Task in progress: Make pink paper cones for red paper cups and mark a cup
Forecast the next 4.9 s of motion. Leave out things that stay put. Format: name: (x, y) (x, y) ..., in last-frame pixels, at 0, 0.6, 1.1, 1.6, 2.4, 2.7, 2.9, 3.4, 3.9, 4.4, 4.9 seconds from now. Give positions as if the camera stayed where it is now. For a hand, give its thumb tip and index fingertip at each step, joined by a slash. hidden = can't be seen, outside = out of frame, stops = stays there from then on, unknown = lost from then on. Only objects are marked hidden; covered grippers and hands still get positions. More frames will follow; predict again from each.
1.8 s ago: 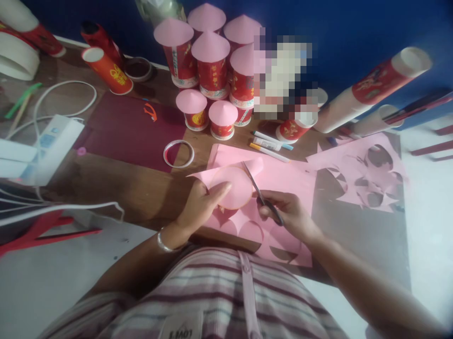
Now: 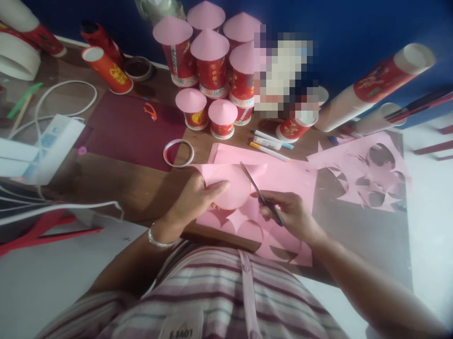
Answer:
pink paper circle: (231, 186) (229, 185) (228, 185) (227, 183) (225, 179) (225, 178) (225, 178) (226, 181) stops
left hand: (233, 184)/(228, 187) (229, 181)/(224, 189) (228, 180)/(222, 184) (227, 178)/(223, 182) (225, 174)/(222, 178) (225, 172)/(222, 175) (226, 171)/(220, 177) (228, 176)/(225, 178) (227, 175)/(224, 176) (228, 176)/(224, 178) (229, 176)/(226, 180)

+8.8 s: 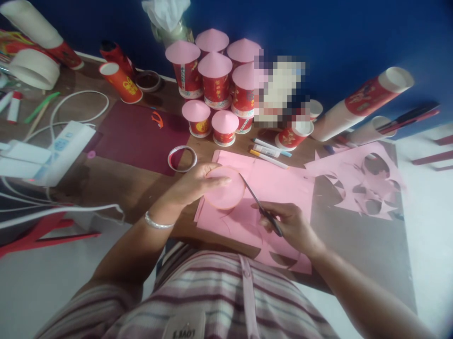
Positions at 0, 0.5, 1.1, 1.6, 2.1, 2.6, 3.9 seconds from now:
left hand: (235, 183)/(232, 181) (235, 186)/(233, 184) (235, 183)/(231, 182) (235, 184)/(233, 183) (236, 184)/(234, 185) (235, 186)/(230, 187) (237, 186)/(229, 190)

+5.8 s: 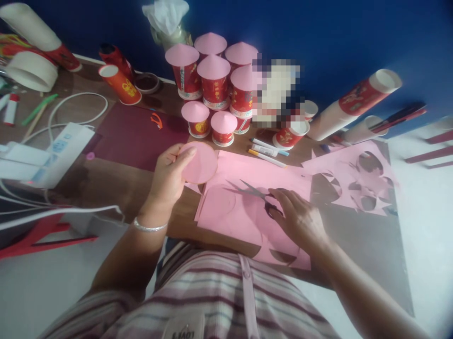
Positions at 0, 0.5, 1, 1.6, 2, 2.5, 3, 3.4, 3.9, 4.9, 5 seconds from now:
black-handled scissors: (263, 197) (274, 185) (287, 185) (308, 174) (283, 175) (259, 190) stops
pink paper circle: (198, 162) (230, 165) (236, 157) (241, 157) (250, 163) (245, 159) (249, 168) (250, 168) (248, 162) stops
pink paper sheet with round cutouts: (264, 241) (264, 241) (271, 222) (302, 215) (313, 204) stops
left hand: (197, 148)/(195, 153) (228, 160)/(224, 161) (237, 156)/(233, 149) (242, 157)/(239, 149) (241, 163)/(242, 166) (233, 160)/(235, 162) (235, 168)/(241, 168) (244, 160)/(244, 156) (248, 163)/(242, 164) (245, 164)/(238, 168) (244, 164)/(237, 168)
right hand: (274, 203)/(268, 192) (284, 193)/(277, 180) (300, 192)/(287, 184) (311, 184)/(306, 174) (276, 181)/(272, 174) (269, 196)/(262, 190) (268, 178)/(262, 181) (259, 169)/(265, 177) (261, 160)/(263, 167) (255, 165)/(258, 173) (256, 165)/(258, 173)

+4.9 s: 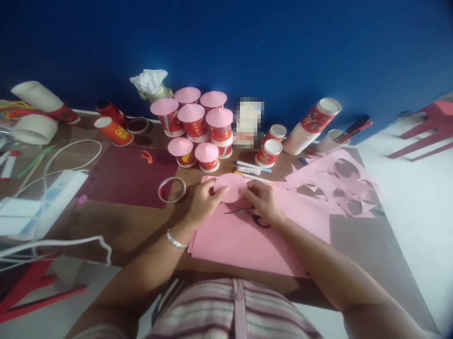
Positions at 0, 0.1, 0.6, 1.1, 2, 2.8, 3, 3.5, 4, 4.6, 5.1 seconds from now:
black-handled scissors: (250, 212) (250, 212) (250, 212) (250, 212) (250, 212) (250, 212) (250, 212) (250, 212) (251, 211) (252, 212) (265, 211)
pink paper circle: (230, 187) (230, 187) (225, 183) (226, 184) (226, 185) (226, 187) (226, 188) (220, 183) stops
left hand: (230, 188)/(225, 192) (229, 188)/(224, 193) (227, 187)/(222, 185) (226, 187)/(224, 183) (228, 186)/(223, 185) (225, 189)/(225, 184) (225, 189)/(225, 183) (222, 185)/(220, 182) (221, 184)/(219, 181) (222, 186)/(221, 185) (218, 185)/(219, 182)
right hand: (239, 189)/(244, 194) (239, 188)/(244, 194) (237, 190)/(239, 191) (237, 190)/(242, 197) (241, 191)/(240, 193) (236, 192)/(242, 199) (237, 193)/(243, 199) (245, 200)/(246, 202) (269, 221)/(257, 217) (267, 215)/(255, 208) (272, 217)/(258, 206)

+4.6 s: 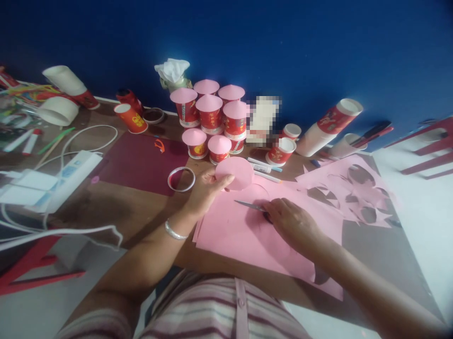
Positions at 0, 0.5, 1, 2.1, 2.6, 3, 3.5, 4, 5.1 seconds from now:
black-handled scissors: (260, 208) (275, 208) (269, 207) (263, 204) (263, 203) (267, 202) (274, 210) (278, 209) (278, 206)
pink paper circle: (234, 173) (232, 172) (234, 175) (236, 178) (236, 179) (233, 175) (233, 168) (239, 186) (240, 187)
left hand: (234, 175)/(232, 176) (231, 174)/(230, 173) (234, 177)/(233, 175) (236, 180)/(236, 175) (236, 180)/(237, 175) (234, 176)/(233, 173) (230, 171)/(227, 177) (238, 189)/(235, 182) (239, 186)/(240, 186)
right hand: (275, 213)/(263, 205) (281, 214)/(267, 202) (265, 216)/(256, 201) (266, 212)/(254, 197) (269, 211)/(254, 197) (273, 208)/(259, 196) (293, 210)/(280, 208) (293, 209)/(282, 206) (273, 174)/(269, 177)

